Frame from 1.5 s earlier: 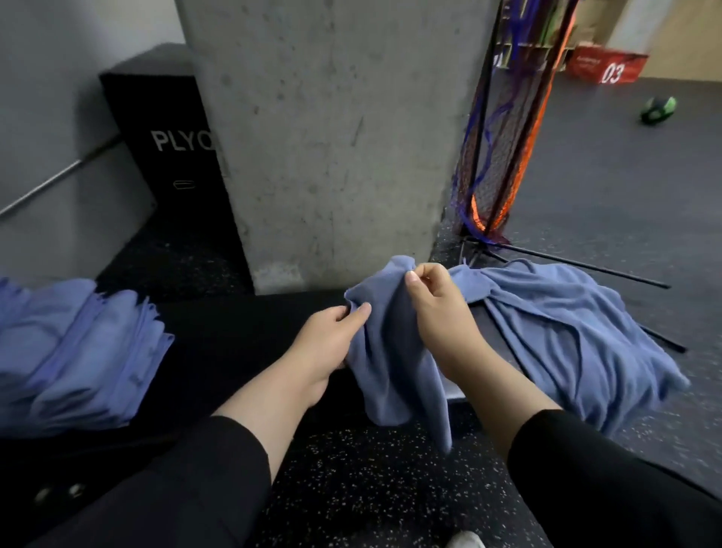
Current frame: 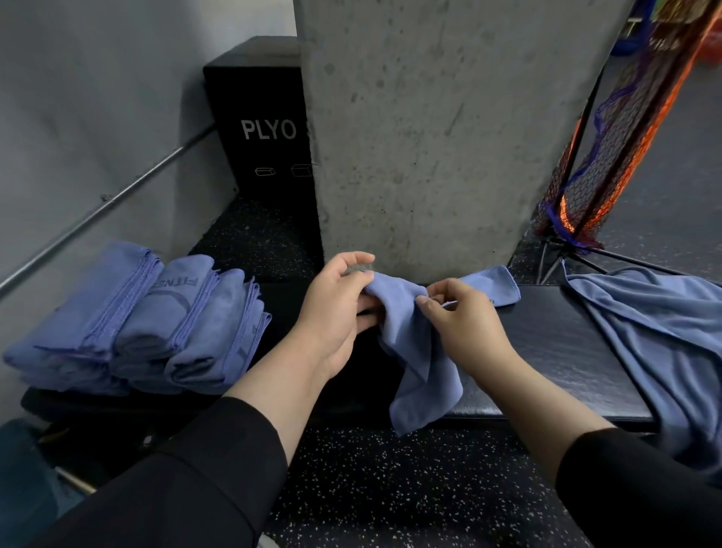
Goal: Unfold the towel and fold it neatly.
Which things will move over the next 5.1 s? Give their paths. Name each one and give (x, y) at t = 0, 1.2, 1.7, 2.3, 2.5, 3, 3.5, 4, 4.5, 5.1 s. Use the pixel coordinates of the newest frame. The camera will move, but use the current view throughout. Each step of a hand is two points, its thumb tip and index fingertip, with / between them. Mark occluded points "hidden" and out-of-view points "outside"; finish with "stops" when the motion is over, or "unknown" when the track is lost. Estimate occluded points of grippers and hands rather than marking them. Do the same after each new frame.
blue microfiber towel: (420, 345) (440, 347) (418, 318) (441, 230) (427, 243) (418, 226) (412, 293) (413, 347) (428, 360) (425, 368)
left hand: (369, 279)/(376, 262) (383, 284)/(401, 291) (344, 279)/(354, 292) (336, 208)/(357, 190) (324, 209)/(344, 197) (315, 208)/(334, 195) (311, 248)/(317, 262) (324, 349)/(313, 370) (332, 309)/(339, 334) (358, 324)/(347, 343)
right hand: (420, 295)/(426, 300) (426, 316)/(450, 329) (486, 301)/(481, 318) (523, 240)/(519, 214) (525, 249)/(506, 254) (525, 216)/(509, 206) (493, 289)/(496, 308) (496, 348)/(509, 372) (512, 308)/(510, 332) (476, 326)/(490, 349)

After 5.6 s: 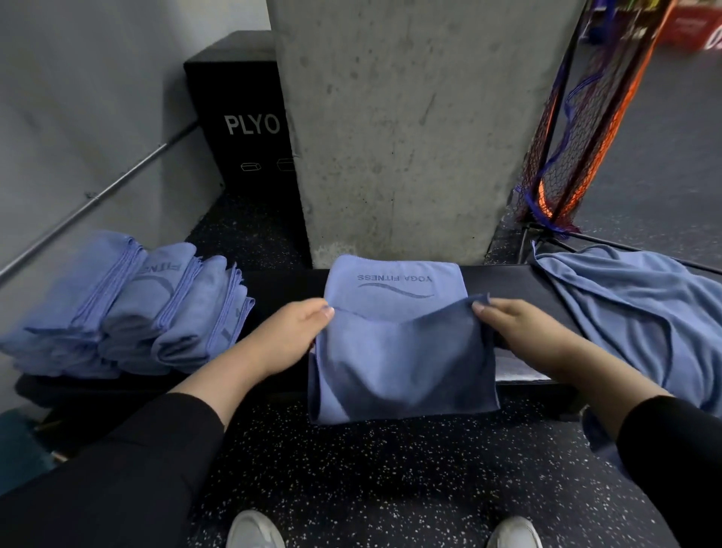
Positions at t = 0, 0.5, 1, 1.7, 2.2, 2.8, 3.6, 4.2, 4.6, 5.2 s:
blue microfiber towel: (403, 345) (402, 337) (402, 353) (405, 349) (404, 350) (398, 338) (417, 338) (403, 337) (403, 328) (400, 315)
left hand: (331, 310)/(323, 334) (343, 282)/(333, 303) (340, 319)/(325, 338) (331, 281)/(326, 299) (337, 284)/(332, 274) (326, 271)/(323, 279) (292, 250)/(310, 262) (365, 279)/(359, 254) (394, 339)/(391, 307) (399, 336)/(395, 305)
right hand: (469, 306)/(464, 328) (447, 282)/(451, 303) (461, 318)/(470, 341) (465, 275)/(468, 295) (452, 287)/(462, 278) (454, 283)/(469, 282) (517, 255)/(533, 262) (446, 265)/(466, 255) (468, 336)/(486, 339) (467, 306)/(486, 319)

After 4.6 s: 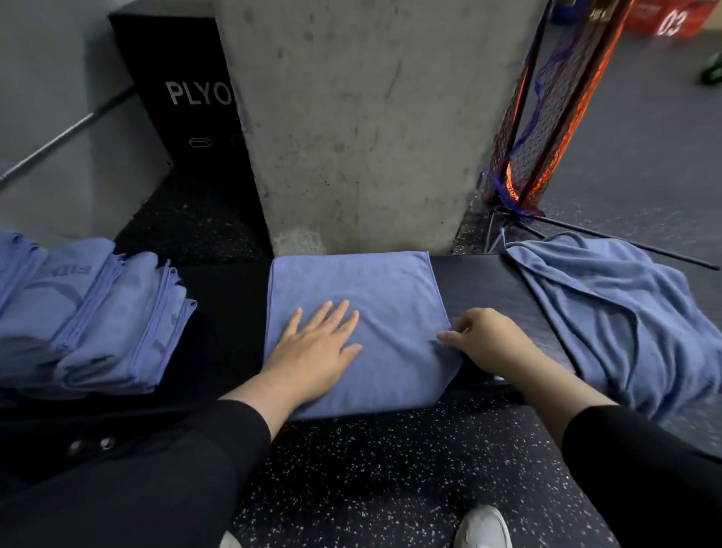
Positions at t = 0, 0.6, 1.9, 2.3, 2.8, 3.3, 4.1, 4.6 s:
blue microfiber towel: (367, 330) (362, 317) (356, 327) (356, 343) (355, 351) (339, 338) (338, 330) (328, 327)
left hand: (357, 341)/(354, 305) (363, 338)/(358, 302) (285, 398)/(296, 353) (261, 385)/(250, 404) (245, 327)/(250, 341) (267, 287)/(264, 264) (296, 340)/(303, 312) (281, 355)/(284, 331)
right hand: (437, 334)/(455, 337) (436, 305)/(455, 318) (454, 371)/(447, 369) (471, 358)/(468, 368) (442, 289)/(436, 296) (391, 267)/(400, 256) (365, 321)/(367, 291) (351, 342)/(356, 335)

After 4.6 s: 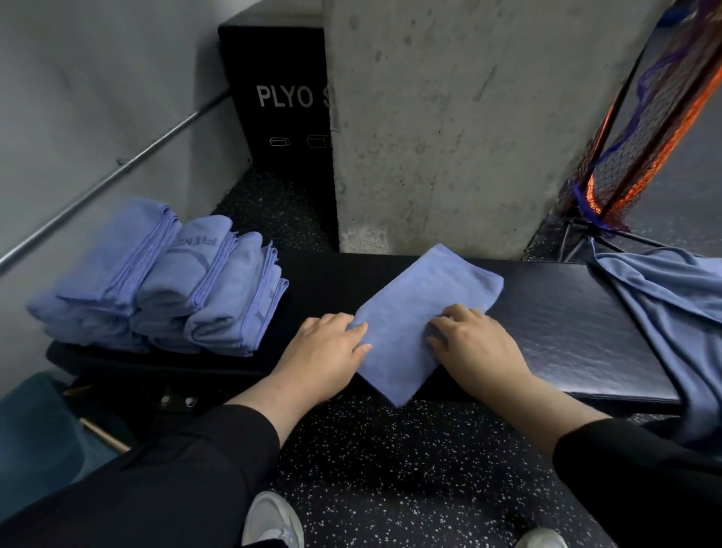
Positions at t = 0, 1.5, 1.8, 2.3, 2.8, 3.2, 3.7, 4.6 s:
blue microfiber towel: (415, 316) (436, 343) (434, 339) (435, 341) (436, 335) (443, 335) (439, 321) (432, 311)
left hand: (367, 338)/(367, 317) (399, 323)/(405, 312) (395, 298)/(392, 269) (417, 339)/(418, 304) (415, 358)/(412, 327) (416, 353)/(404, 349) (414, 307)/(400, 294) (415, 320)/(402, 301)
right hand: (433, 335)/(436, 330) (480, 315)/(486, 340) (472, 309)/(494, 317) (453, 351)/(448, 314) (457, 401)/(450, 348) (474, 363)/(478, 349) (471, 321)/(472, 302) (459, 292)/(463, 282)

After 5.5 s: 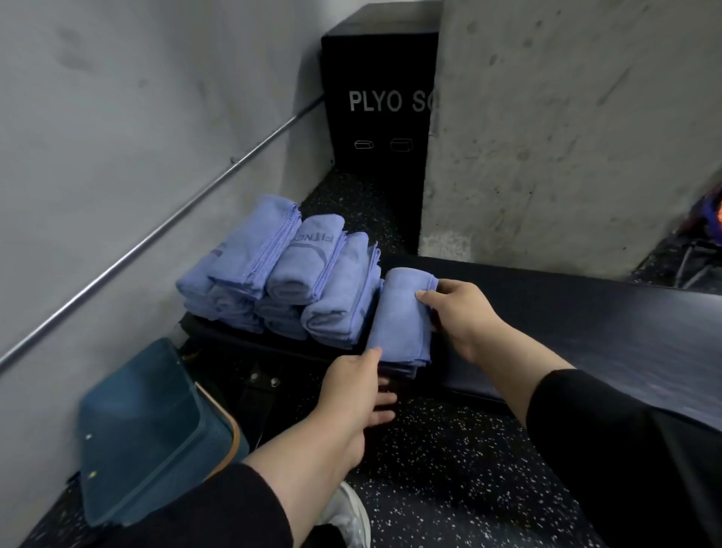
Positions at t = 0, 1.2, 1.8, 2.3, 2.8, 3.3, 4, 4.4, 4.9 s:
blue microfiber towel: (403, 319) (389, 312) stops
blue microfiber towel: outside outside outside outside outside outside (580, 354) (596, 360) (582, 351)
left hand: (377, 347)/(385, 358) (535, 312)/(526, 295) (713, 354)/(688, 346) outside/(719, 359) outside (604, 316)/(611, 329) (487, 299)/(483, 277) (521, 366)/(515, 326) (519, 329)/(511, 299)
right hand: (419, 294)/(412, 292) (575, 298)/(578, 287) outside outside outside (625, 262)/(615, 270) (562, 343)/(584, 316) (578, 317)/(588, 288) (557, 357)/(575, 329)

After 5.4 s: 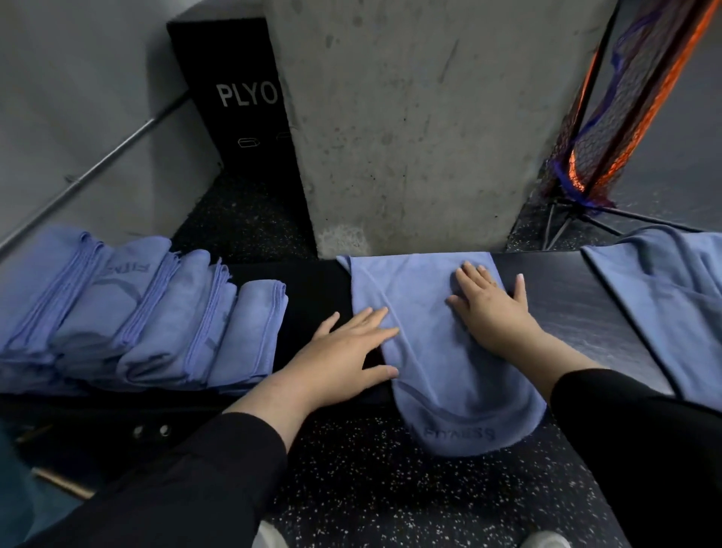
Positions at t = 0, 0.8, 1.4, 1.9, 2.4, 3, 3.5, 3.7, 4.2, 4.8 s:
blue microfiber towel: (442, 350) (438, 321) (431, 313) (433, 304) (438, 304) (431, 298) (424, 288) (429, 275) (440, 220) (439, 297)
left hand: (395, 365)/(397, 322) (402, 339)/(398, 334) (397, 307)/(387, 331) (431, 334)/(421, 302) (433, 314)/(433, 320) (432, 286)/(407, 312) (366, 299)/(377, 299) (337, 269)/(343, 281) (327, 212)/(347, 194) (352, 304)/(343, 320)
right hand: (451, 294)/(458, 268) (423, 352)/(431, 359) (406, 398)/(424, 351) (451, 312)/(462, 333) (457, 303)/(455, 329) (457, 315)/(458, 313) (489, 295)/(484, 278) (531, 275)/(529, 278) (556, 224)/(540, 203) (520, 330)/(542, 346)

